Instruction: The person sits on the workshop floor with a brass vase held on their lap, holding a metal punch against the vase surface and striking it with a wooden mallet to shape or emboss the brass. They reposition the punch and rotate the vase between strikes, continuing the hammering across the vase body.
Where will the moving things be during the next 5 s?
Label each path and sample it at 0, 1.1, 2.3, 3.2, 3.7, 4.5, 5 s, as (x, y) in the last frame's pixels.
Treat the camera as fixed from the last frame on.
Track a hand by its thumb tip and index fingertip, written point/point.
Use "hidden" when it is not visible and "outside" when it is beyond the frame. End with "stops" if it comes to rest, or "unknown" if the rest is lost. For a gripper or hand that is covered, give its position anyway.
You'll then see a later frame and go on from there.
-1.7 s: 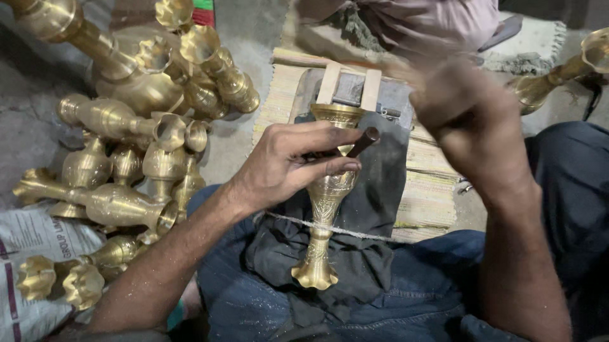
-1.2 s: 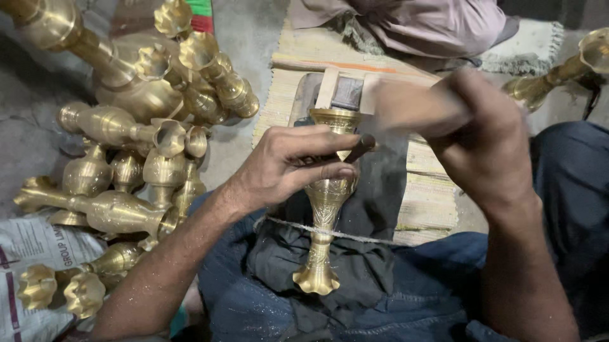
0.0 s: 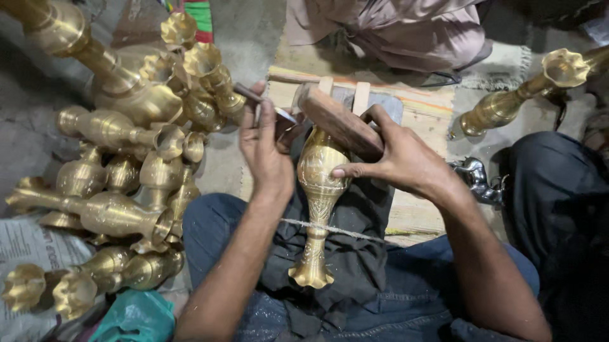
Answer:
dark metal punch: (264, 103) (339, 132) (344, 136) (346, 140) (345, 134) (346, 141) (348, 142)
wooden block mallet: (341, 123) (360, 52) (381, 79) (363, 106) (368, 88) (362, 107) (379, 103)
left hand: (266, 106)/(264, 85) (342, 156)/(335, 123) (348, 159)/(345, 129) (348, 161)/(342, 132) (346, 159)/(343, 131) (346, 162)/(342, 131) (347, 168)/(345, 134)
right hand: (337, 176)/(361, 119) (390, 87)/(402, 58) (405, 115)/(421, 82) (402, 112)/(412, 89) (401, 107)/(410, 74) (407, 106)/(410, 92) (420, 114)/(425, 88)

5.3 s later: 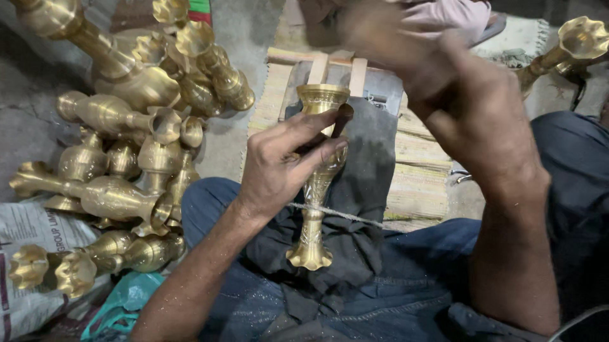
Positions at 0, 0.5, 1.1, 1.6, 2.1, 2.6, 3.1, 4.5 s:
wooden block mallet: (395, 46) (374, 62) (402, 44) (359, 95) (365, 92) (370, 75) (412, 52) (374, 77)
left hand: (339, 145)/(336, 112) (340, 143)/(339, 108) (335, 144)/(332, 111) (337, 152)/(336, 125) (334, 148)/(332, 125) (335, 151)/(333, 117) (331, 151)/(328, 117) (332, 155)/(337, 120)
right hand: (411, 85)/(426, 57) (398, 96)/(407, 88) (399, 81)/(421, 44) (403, 93)/(416, 88) (410, 85)/(418, 65) (406, 83)/(424, 66) (398, 85)/(411, 55) (396, 97)/(407, 75)

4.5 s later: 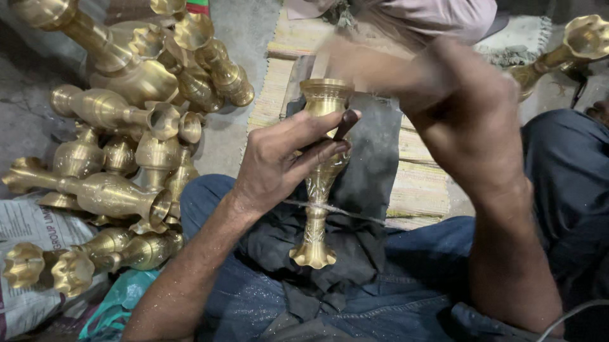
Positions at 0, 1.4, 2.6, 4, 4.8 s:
dark metal punch: (344, 125) (346, 125) (347, 110) (358, 121) (355, 122)
wooden block mallet: (383, 70) (398, 81) (402, 50) (433, 49) (405, 89)
left hand: (337, 152)/(343, 115) (336, 147)/(343, 114) (333, 139)/(343, 106) (342, 147)/(359, 114) (342, 142)/(361, 111)
right hand: (405, 91)/(417, 68) (398, 79)/(413, 70) (411, 84)/(432, 52) (412, 90)/(430, 98) (432, 74)/(443, 74)

